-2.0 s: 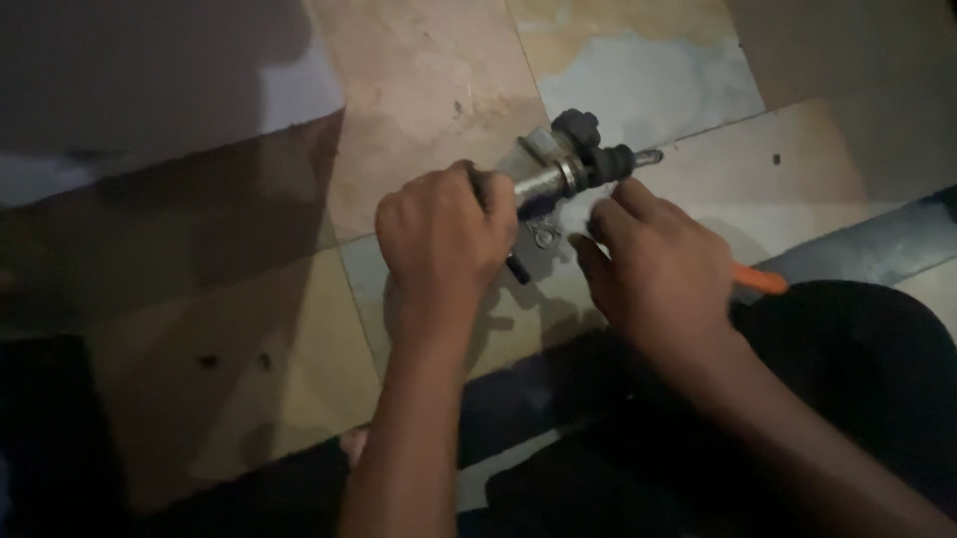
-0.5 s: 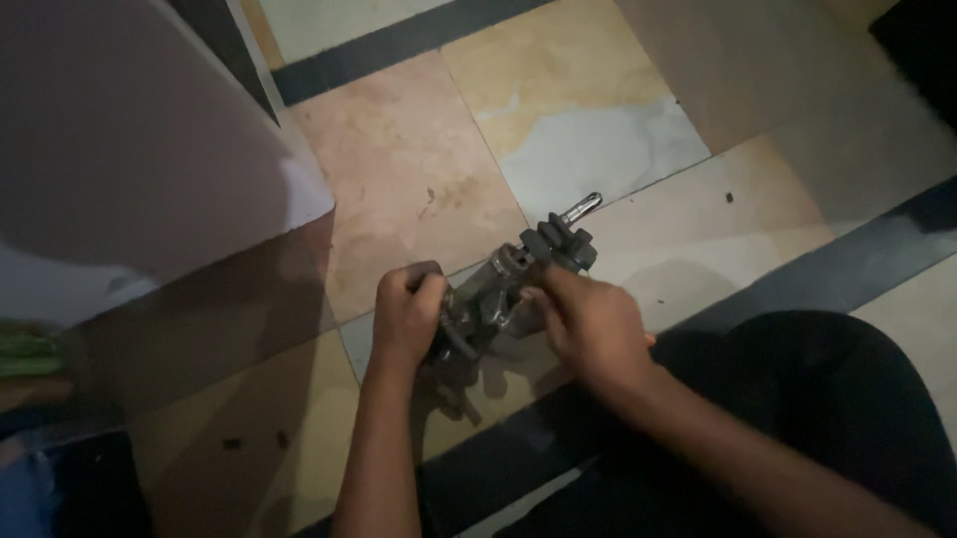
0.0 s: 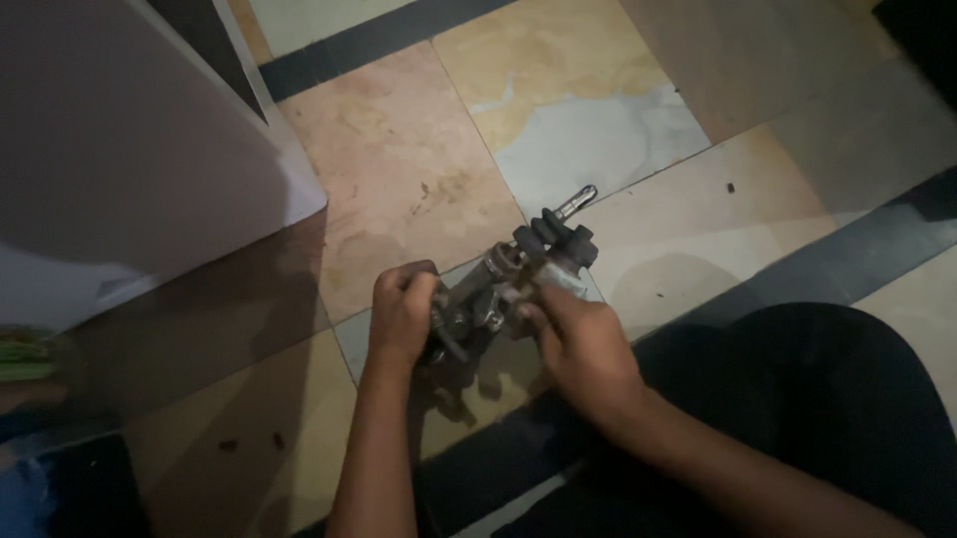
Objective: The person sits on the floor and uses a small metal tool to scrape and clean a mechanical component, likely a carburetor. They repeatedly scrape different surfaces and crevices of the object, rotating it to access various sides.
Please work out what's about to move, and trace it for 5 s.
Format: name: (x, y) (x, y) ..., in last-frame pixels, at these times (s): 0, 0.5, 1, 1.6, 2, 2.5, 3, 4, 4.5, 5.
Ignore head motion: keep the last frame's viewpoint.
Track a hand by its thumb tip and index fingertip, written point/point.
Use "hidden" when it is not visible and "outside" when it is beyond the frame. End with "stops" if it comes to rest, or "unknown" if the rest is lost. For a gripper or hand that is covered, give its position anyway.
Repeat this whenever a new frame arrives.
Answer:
orange utility knife: (568, 323) (564, 337) (566, 340) (566, 338) (570, 330) (565, 341) (550, 354) (622, 313) (612, 328) (597, 327)
right hand: (527, 312)/(524, 301) (525, 323)/(527, 324) (520, 325)/(527, 328) (523, 323)/(530, 320) (527, 322)/(534, 320) (520, 329)/(528, 324) (512, 354)/(518, 347) (564, 312)/(557, 286) (545, 334)/(549, 323) (544, 342)/(552, 333)

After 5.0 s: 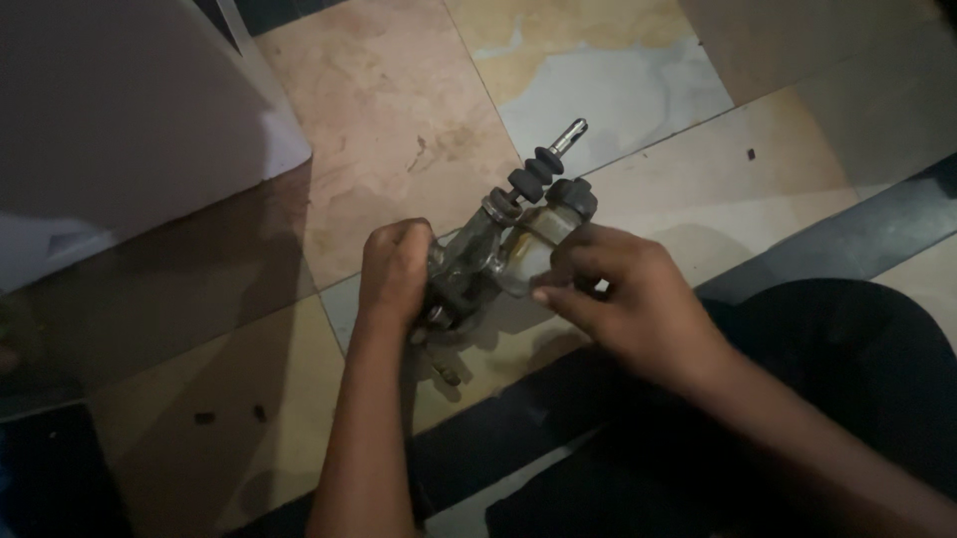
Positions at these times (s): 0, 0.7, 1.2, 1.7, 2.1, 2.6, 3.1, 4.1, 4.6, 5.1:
metal master cylinder assembly with reservoir: (490, 245) (489, 245) (485, 232) (485, 235) (490, 240) (495, 254) (498, 255) (497, 252) (496, 266) (500, 272)
orange utility knife: (604, 285) (617, 289) (604, 272) (599, 262) (614, 257) (615, 278) (615, 275) (605, 273) (600, 280) (580, 277)
left hand: (418, 231)/(423, 251) (418, 229)/(422, 252) (419, 221)/(427, 249) (418, 225)/(428, 247) (422, 227)/(432, 247) (429, 232)/(436, 246) (431, 235)/(438, 249) (431, 237)/(428, 257) (434, 241)/(432, 263) (445, 243)/(449, 260)
right hand: (547, 300)/(555, 292) (546, 295)/(550, 278) (536, 264)/(550, 257) (558, 257)/(561, 227) (541, 263)/(549, 247) (554, 293)/(556, 278) (550, 289)/(540, 271) (564, 290)/(558, 273) (543, 304)/(544, 295) (544, 300)/(525, 288)

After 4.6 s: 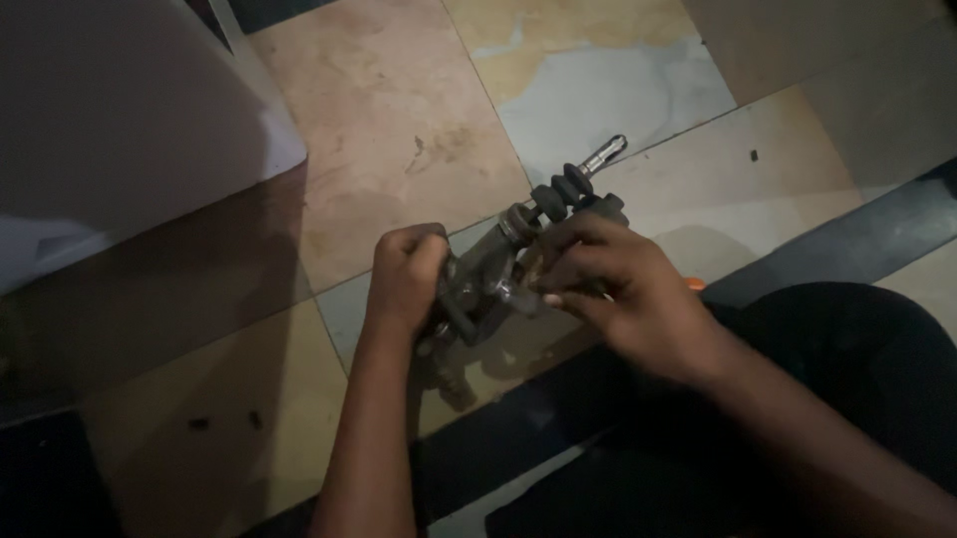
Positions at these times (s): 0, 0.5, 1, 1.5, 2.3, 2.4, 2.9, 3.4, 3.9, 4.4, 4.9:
metal master cylinder assembly with reservoir: (499, 269) (503, 275) (491, 263) (491, 261) (491, 265) (490, 266) (492, 263) (487, 264) (494, 263) (488, 265) (488, 252)
orange utility knife: (606, 285) (585, 282) (598, 281) (605, 283) (600, 281) (601, 283) (634, 242) (606, 301) (620, 282) (622, 306) (628, 287)
right hand: (548, 309)/(549, 300) (548, 304)/(529, 293) (558, 296)/(538, 264) (555, 297)/(537, 272) (551, 295)/(529, 283) (553, 296)/(530, 285) (589, 241)/(583, 203) (536, 286)/(543, 270) (552, 277)/(546, 246) (552, 304)/(537, 264) (555, 275)/(541, 256)

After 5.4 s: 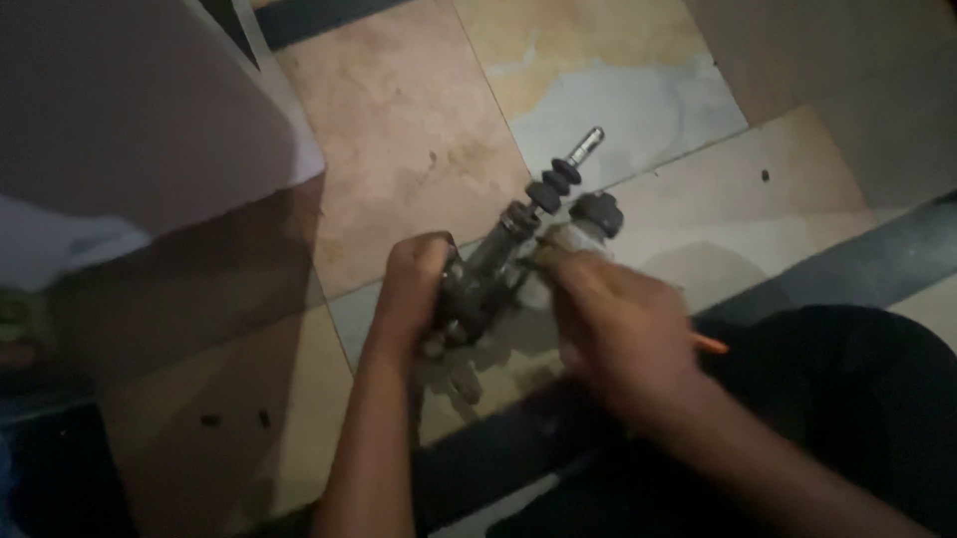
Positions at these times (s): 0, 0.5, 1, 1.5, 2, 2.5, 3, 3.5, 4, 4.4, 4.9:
orange utility knife: (622, 302) (627, 285) (628, 299) (637, 307) (619, 283) (618, 275) (617, 257) (605, 257) (600, 261) (602, 259) (600, 270)
right hand: (574, 272)/(557, 302) (573, 276)/(564, 250) (551, 297)/(558, 279) (553, 288)/(557, 275) (578, 274)/(568, 254) (577, 287)/(559, 259) (571, 277)/(551, 253) (555, 261)/(546, 247) (552, 264)/(545, 257) (551, 266)/(547, 249) (551, 275)/(545, 253)

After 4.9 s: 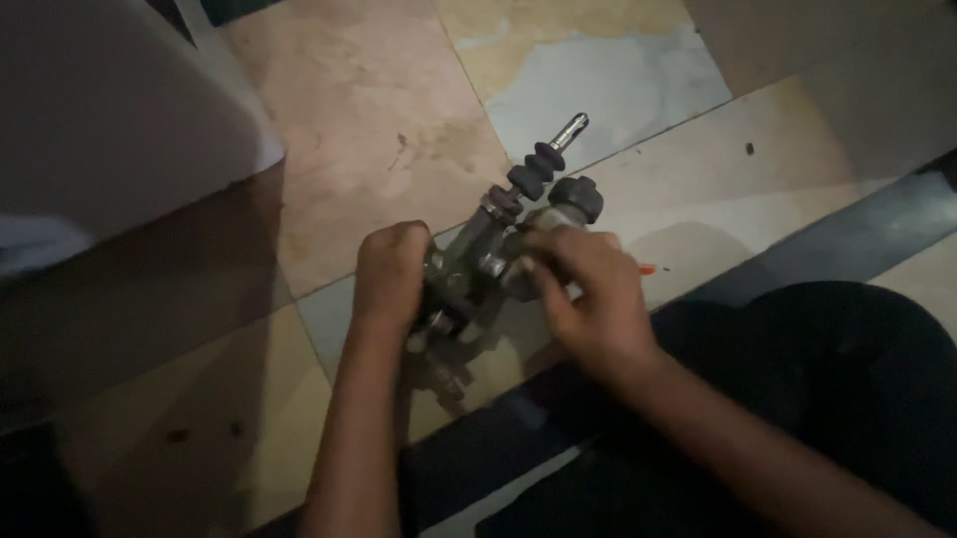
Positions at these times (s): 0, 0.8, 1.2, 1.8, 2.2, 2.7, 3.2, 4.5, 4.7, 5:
orange utility knife: (577, 262) (579, 284) (588, 280) (594, 278) (598, 272) (594, 271) (582, 283) (583, 266) (586, 262) (593, 256)
right hand: (528, 267)/(521, 246) (527, 275)/(515, 248) (536, 256)/(529, 230) (530, 256)/(526, 232) (528, 249)/(535, 240) (520, 254)/(520, 234) (519, 261)/(521, 236) (530, 243)/(531, 220) (538, 251)/(521, 227) (539, 243)/(533, 217)

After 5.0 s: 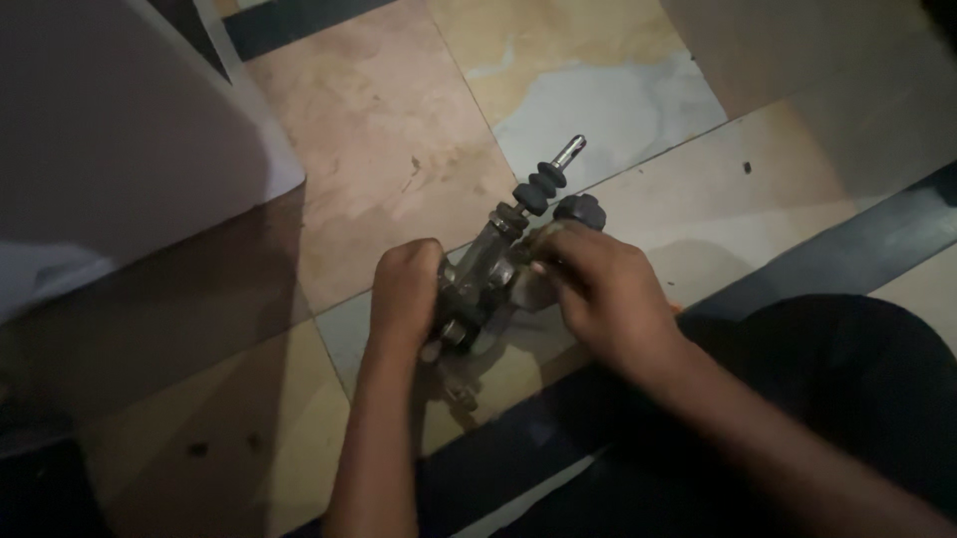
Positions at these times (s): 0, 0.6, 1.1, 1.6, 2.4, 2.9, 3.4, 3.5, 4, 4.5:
metal master cylinder assembly with reservoir: (496, 265) (484, 278) (458, 244) (433, 231) (419, 228) (399, 218) (397, 227) (403, 227) (390, 230) (388, 260)
orange utility knife: (598, 282) (572, 244) (539, 268) (574, 304) (582, 188) (549, 204) (556, 207) (561, 203) (536, 237) (571, 185)
left hand: (431, 249)/(434, 274) (443, 194)/(433, 245) (459, 169)/(443, 184) (418, 160)/(416, 147) (391, 163)/(402, 160) (356, 146)/(381, 148) (353, 153)/(378, 146) (361, 158)/(384, 157) (346, 159)/(370, 172) (287, 202)/(315, 197)
right hand: (546, 271)/(539, 247) (539, 253)/(523, 213) (509, 264)/(506, 262) (569, 259)/(584, 230) (533, 216)/(520, 219) (534, 224)/(516, 224) (536, 223)/(517, 225) (536, 216)/(517, 222) (537, 248)/(504, 243) (557, 190)/(549, 199)

